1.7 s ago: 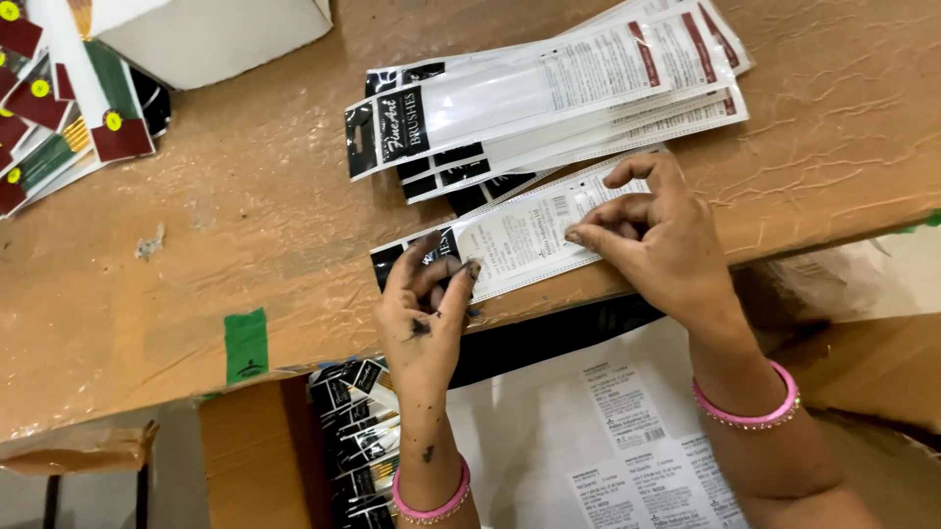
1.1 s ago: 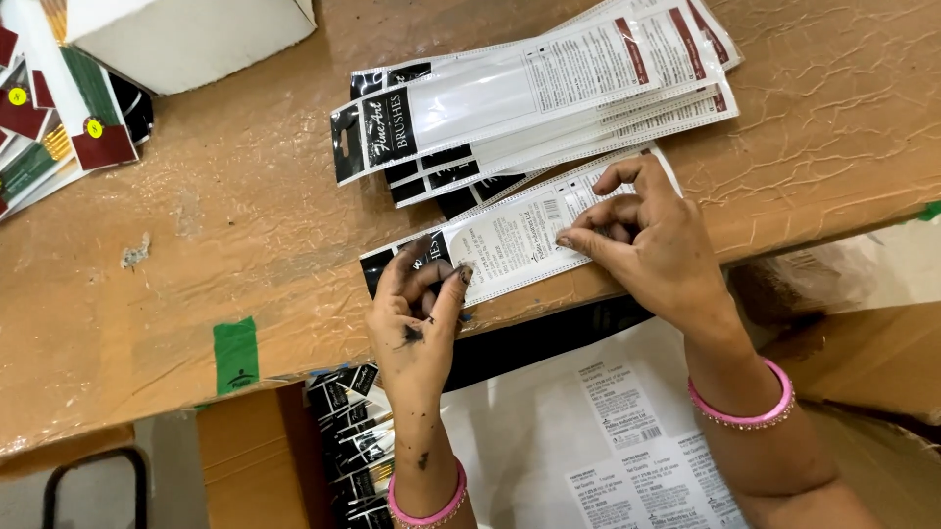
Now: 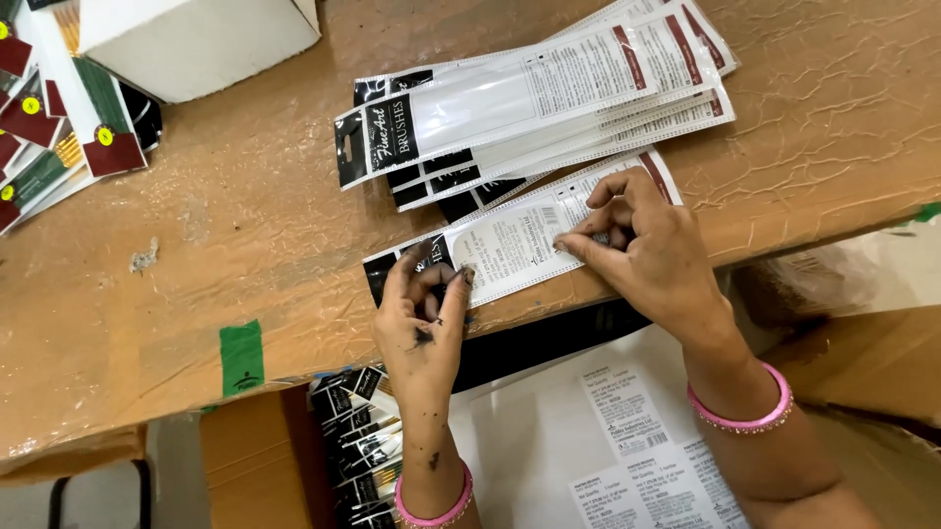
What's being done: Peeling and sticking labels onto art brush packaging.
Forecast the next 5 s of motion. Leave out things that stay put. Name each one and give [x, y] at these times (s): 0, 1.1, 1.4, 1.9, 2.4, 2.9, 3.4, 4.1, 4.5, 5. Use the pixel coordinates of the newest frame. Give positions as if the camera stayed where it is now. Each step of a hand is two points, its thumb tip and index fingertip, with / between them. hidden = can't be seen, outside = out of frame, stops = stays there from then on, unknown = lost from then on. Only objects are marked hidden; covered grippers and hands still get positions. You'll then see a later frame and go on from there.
white and black brush pouch: [518, 238] [519, 248] [524, 250] [348, 219] [335, 232] [335, 232] [335, 232] hidden hidden hidden
white and black brush pouch: [497, 103] [497, 103] [497, 103] [497, 103] [517, 107] [520, 276] [556, 248] stops
white printed label: [515, 242] [509, 261] [506, 270] [328, 223] [332, 224] [332, 224] [332, 224] hidden hidden hidden
white printed label: [625, 408] [625, 408] [625, 408] [625, 408] [625, 408] [625, 408] [625, 408] [615, 393] [608, 387] [605, 383]
white label backing sheet: [588, 453] [588, 453] [588, 453] [588, 453] [588, 453] [592, 444] [606, 488] [609, 476] [603, 467] [588, 457]
left hand: [463, 278]/[426, 246] [487, 285]/[451, 240] [439, 398]/[378, 373] [561, 426]/[519, 385] [541, 426]/[476, 398] [512, 433]/[463, 409] [517, 467]/[499, 432] [594, 432]/[596, 414] [588, 429]/[593, 399] [587, 385]/[590, 373]
right hand: [564, 239]/[600, 202] [549, 270]/[545, 207] [547, 308]/[555, 213] [404, 291]/[357, 255] [580, 133]/[554, 110] [594, 306]/[584, 285] [626, 434]/[602, 401] [629, 425]/[632, 404] [630, 427]/[632, 411] [647, 526]/[643, 526]

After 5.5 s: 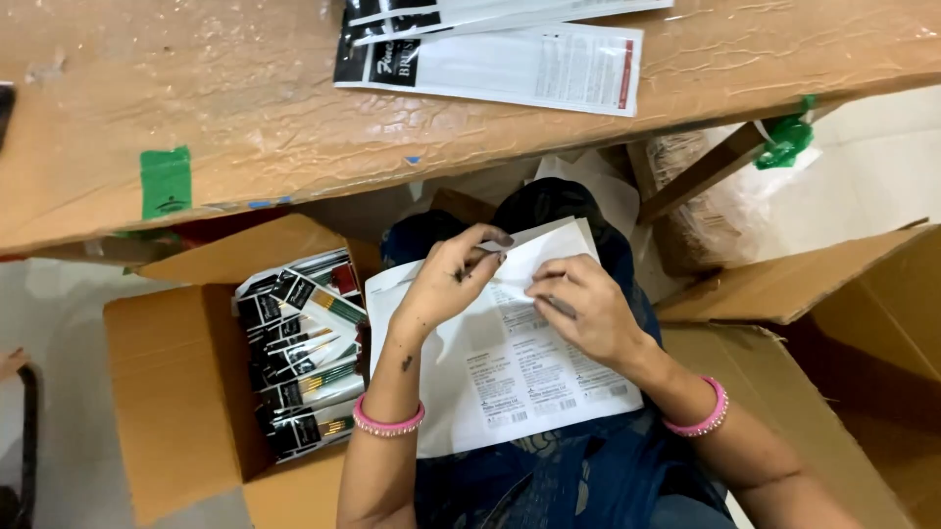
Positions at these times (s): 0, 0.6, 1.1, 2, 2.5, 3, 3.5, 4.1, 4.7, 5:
white and black brush pouch: [488, 65] [488, 65] [488, 73] [460, 125] [460, 125] [468, 116] [462, 111] [455, 104] [463, 93] [459, 85]
white printed label: [518, 276] [561, 318] [480, 227] [383, 203] [418, 187] [433, 55] [438, 31] [431, 38] [454, 41] [447, 38]
left hand: [499, 258]/[503, 244] [507, 254]/[498, 226] [448, 256]/[442, 247] [409, 253]/[401, 234] [406, 233]/[395, 231] [390, 136]/[381, 136] [401, 140]/[390, 137] stops
right hand: [538, 306]/[534, 290] [586, 313]/[589, 302] [524, 137]/[554, 43] [498, 221]/[500, 207] [517, 198]/[511, 183] [503, 113]/[533, 42] [506, 119]/[532, 66] [504, 123]/[532, 82] [505, 126]/[530, 83] [502, 126]/[527, 76]

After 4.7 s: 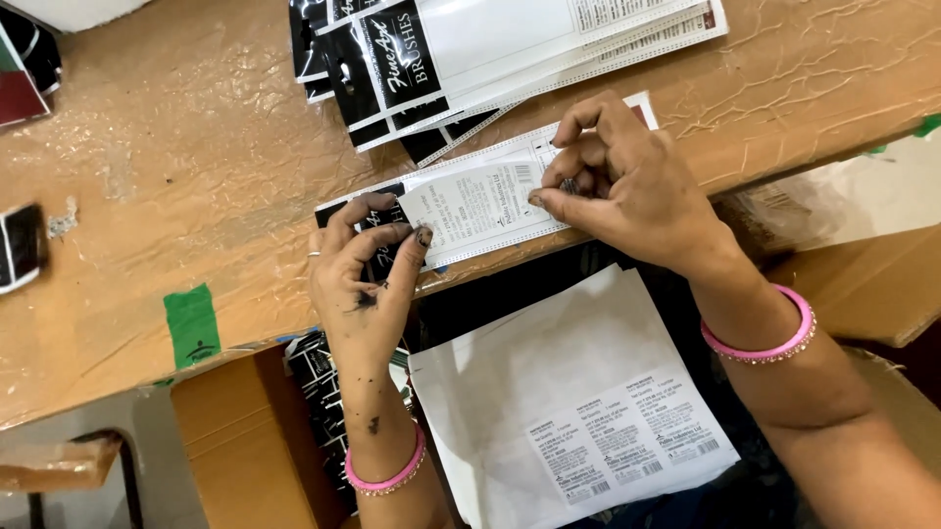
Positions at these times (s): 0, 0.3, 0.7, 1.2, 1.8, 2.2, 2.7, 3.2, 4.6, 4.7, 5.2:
white and black brush pouch: [488, 194] [482, 191] [478, 192] [514, 213] [599, 320] [350, 326] [350, 326] [350, 326] [350, 326] [350, 326] hidden
white and black brush pouch: [507, 37] [507, 37] [507, 37] [507, 37] [507, 37] [546, 46] [612, 217] [633, 391] stops
white printed label: [476, 203] [467, 200] [464, 199] [490, 227] [344, 342] [344, 342] [344, 342] [344, 342] [344, 342] [344, 342] hidden
white printed label: [672, 420] [672, 420] [672, 420] [672, 420] [672, 420] [672, 420] [672, 420] [672, 420] [672, 420] [623, 357] [630, 364]
white label backing sheet: [568, 400] [568, 400] [568, 400] [568, 400] [568, 400] [568, 400] [586, 408] [549, 402] [541, 420] stops
left hand: [422, 238]/[409, 231] [420, 236]/[408, 230] [422, 237]/[409, 230] [415, 220]/[394, 240] [497, 337]/[462, 312] [536, 363]/[480, 326] [497, 370]/[456, 343] [467, 403]/[444, 368] [600, 388]/[593, 380] [608, 381]/[599, 374] [607, 370]/[600, 363]
right hand: [542, 193]/[566, 140] [537, 193]/[562, 132] [533, 196]/[557, 134] [513, 181]/[542, 126] [603, 235]/[629, 165] [405, 198]/[396, 99] [598, 274]/[598, 217] [631, 388]/[624, 336] [639, 399]/[633, 392] [636, 392]/[638, 386] [647, 383]/[641, 368]

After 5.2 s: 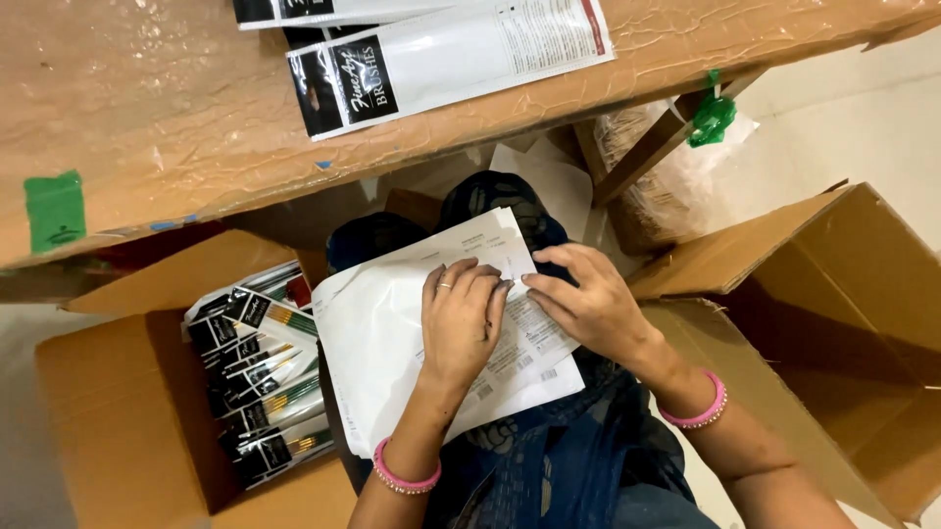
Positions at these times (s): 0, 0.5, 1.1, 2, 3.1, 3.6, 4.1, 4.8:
white and black brush pouch: [450, 59] [450, 59] [450, 59] [405, 80] [416, 101] [388, 111] [473, 108] [476, 126]
white printed label: [529, 306] [536, 360] [491, 304] [379, 128] [268, 18] [314, 16] [370, 12] [359, 43]
white label backing sheet: [438, 345] [438, 344] [498, 353] stops
left hand: [503, 287]/[497, 282] [488, 264]/[479, 260] [498, 319]/[491, 300] [347, 202]/[340, 182] [402, 108]/[416, 76] [551, 117]/[560, 88] [334, 81]/[322, 59] [343, 97]/[336, 83]
right hand: [537, 298]/[529, 276] [566, 395]/[571, 388] [526, 311]/[506, 297] [480, 148]/[470, 96] [415, 139]/[426, 82] [410, 170]/[417, 143] [495, 120]/[489, 77] [492, 357]/[431, 244]

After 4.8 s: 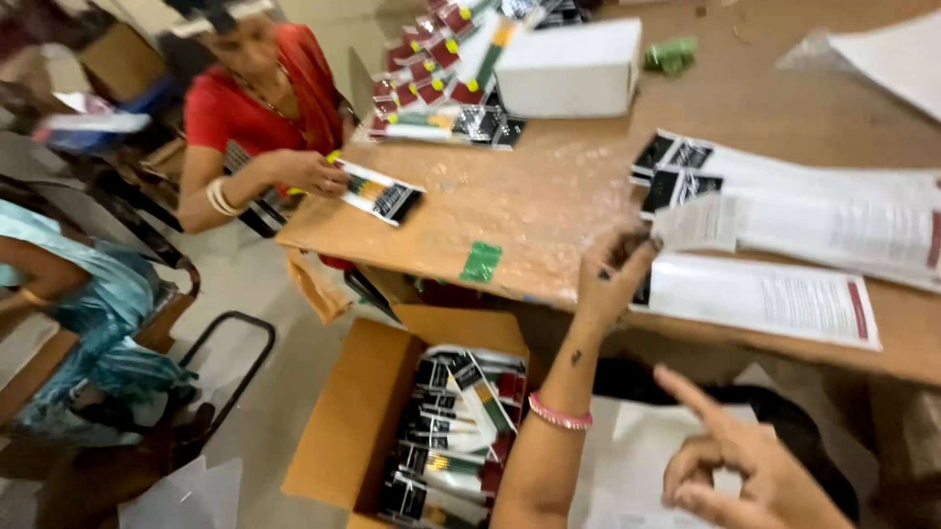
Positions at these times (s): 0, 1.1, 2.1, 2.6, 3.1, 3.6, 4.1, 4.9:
white printed label: [697, 223] [681, 217] [687, 224] [697, 220] [707, 215] [718, 211] [720, 246] [732, 265]
right hand: [685, 473]/[673, 360] [662, 436]/[664, 397] [706, 515]/[675, 451] outside outside [670, 469]/[641, 426] [769, 265]/[784, 239] [793, 288]/[793, 277]

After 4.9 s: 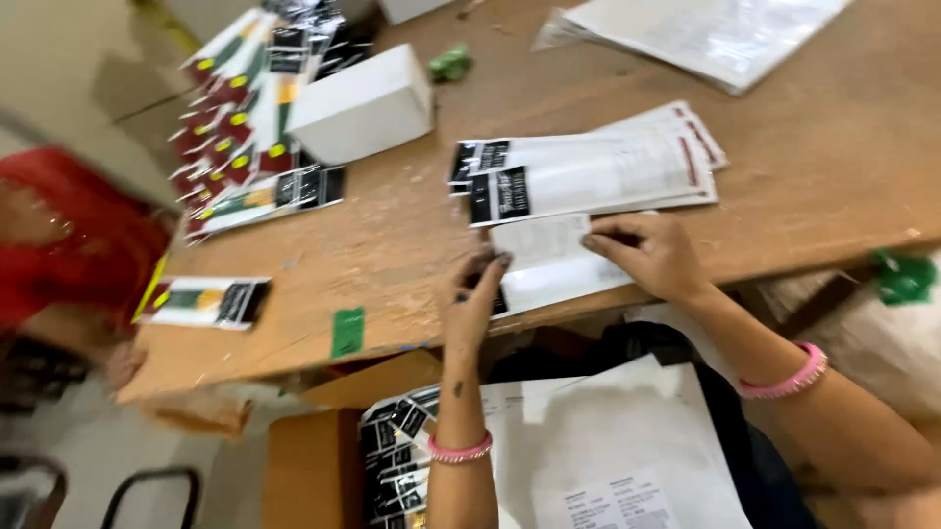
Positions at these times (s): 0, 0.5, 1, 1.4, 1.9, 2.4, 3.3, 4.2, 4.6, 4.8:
white and black brush pouch: [566, 276] [547, 267] [557, 257] [557, 261] [557, 260] [560, 260] [554, 265] stops
white printed label: [541, 241] [541, 261] [546, 257] [545, 262] [547, 263] [548, 262] [543, 267] stops
left hand: [502, 259]/[500, 253] [501, 281]/[457, 237] [499, 282]/[458, 240] [502, 285]/[465, 245] [506, 285]/[472, 251] [505, 286]/[477, 254] [502, 290]/[477, 262] stops
right hand: [589, 245]/[589, 235] [588, 260]/[596, 191] [588, 265]/[592, 206] [587, 266]/[593, 211] [589, 266]/[595, 215] [591, 266]/[595, 212] [585, 270]/[592, 216] stops

